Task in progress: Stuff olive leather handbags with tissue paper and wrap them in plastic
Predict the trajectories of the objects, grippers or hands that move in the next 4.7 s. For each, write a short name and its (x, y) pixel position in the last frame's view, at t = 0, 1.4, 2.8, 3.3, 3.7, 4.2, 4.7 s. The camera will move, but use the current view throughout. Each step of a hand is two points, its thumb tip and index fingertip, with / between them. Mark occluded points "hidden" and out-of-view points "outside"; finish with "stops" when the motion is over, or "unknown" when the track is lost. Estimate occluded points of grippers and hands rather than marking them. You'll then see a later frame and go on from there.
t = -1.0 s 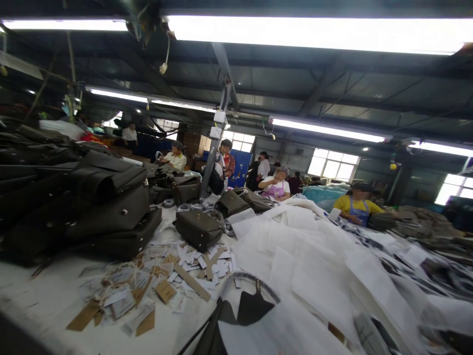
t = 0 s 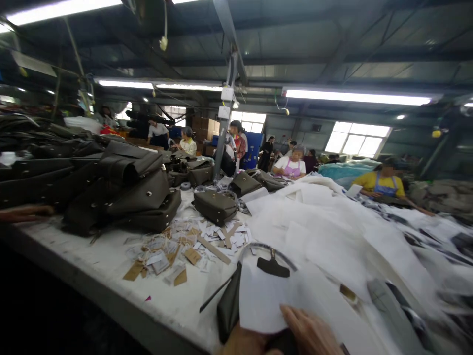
left hand: outside/(283, 332) (271, 333)/(276, 320) unknown
right hand: (296, 328)/(278, 311) (279, 334)/(269, 316) unknown

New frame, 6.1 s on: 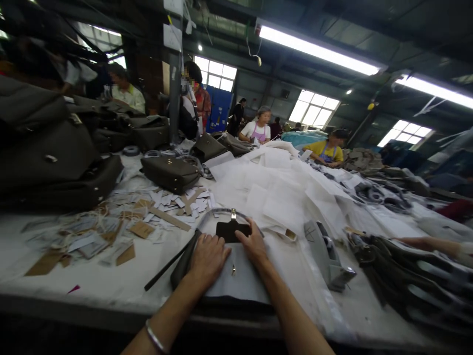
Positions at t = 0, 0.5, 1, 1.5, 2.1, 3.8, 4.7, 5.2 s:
olive leather handbag: (225, 266) (226, 276) (229, 276) (225, 274) (226, 277) (228, 274) (231, 273) (225, 272)
thin white wrapping sheet: (234, 270) (235, 281) stops
left hand: (228, 248)/(223, 247) (214, 247)/(219, 247) (229, 274)/(240, 279) (233, 300)/(243, 280) (233, 305)/(242, 287) (221, 299)/(236, 291) (232, 290)/(236, 282) (216, 242)/(217, 233)
right hand: (238, 231)/(243, 220) (233, 249)/(236, 247) (227, 260)/(226, 243) (227, 258)/(226, 241) (237, 260)/(232, 263) (238, 277)/(228, 273) (234, 270)/(235, 276) (231, 272)/(231, 248)

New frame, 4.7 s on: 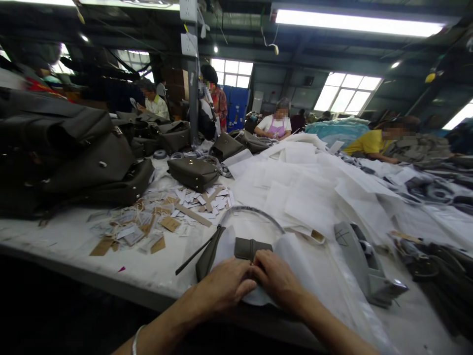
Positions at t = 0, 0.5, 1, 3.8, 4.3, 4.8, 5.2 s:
olive leather handbag: (251, 268) (245, 267) (243, 265) hidden hidden (238, 257) (246, 263)
white foam strip: hidden hidden hidden hidden (241, 149) (240, 184) (244, 266)
left hand: (253, 285)/(257, 278) (236, 237)/(237, 229) (225, 229)/(226, 226) unknown
right hand: (255, 265)/(256, 272) (252, 267)/(252, 244) (253, 264)/(254, 239) (255, 178)/(249, 173) (248, 157)/(242, 154) (263, 182)/(265, 177) (271, 272)/(268, 272)

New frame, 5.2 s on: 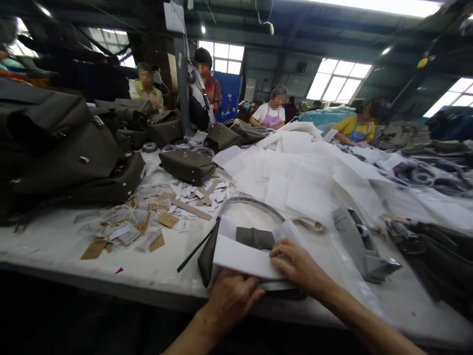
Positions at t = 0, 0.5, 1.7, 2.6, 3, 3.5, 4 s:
olive leather handbag: (251, 256) (258, 264) stops
white foam strip: (248, 258) (249, 248) (251, 256) (248, 254) (255, 268) (260, 267) (262, 269)
left hand: (262, 290)/(261, 283) (253, 281)/(263, 274) (257, 273)/(258, 252) (223, 250)/(220, 236) (221, 251)/(216, 238) (261, 274)/(261, 255) (261, 296)/(269, 272)
right hand: (276, 263)/(272, 263) (285, 263)/(266, 246) (267, 269)/(252, 261) (273, 264)/(259, 267) (275, 284)/(255, 269) (275, 290)/(259, 273) (283, 302)/(271, 273)

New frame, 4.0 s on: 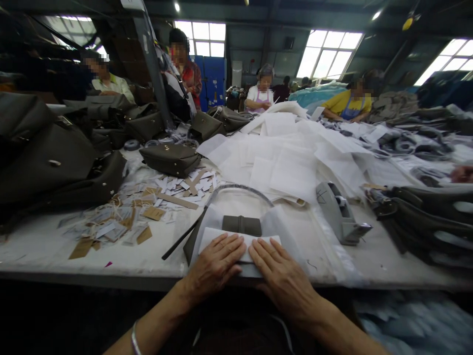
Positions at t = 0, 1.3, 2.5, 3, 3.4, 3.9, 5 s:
white foam strip: (241, 246) (236, 238) (240, 236) (241, 233) (239, 239) (239, 240) (238, 249)
pale blue padding roll: hidden hidden hidden (253, 263) (225, 267) (237, 270) (232, 276)
left hand: (240, 269)/(247, 248) (246, 262)/(254, 246) (244, 252)/(250, 248) (247, 257)/(254, 246) (247, 257)/(257, 244) (246, 257)/(257, 245) (251, 278)/(256, 259)
right hand: (261, 272)/(249, 248) (393, 297)/(384, 295) unknown

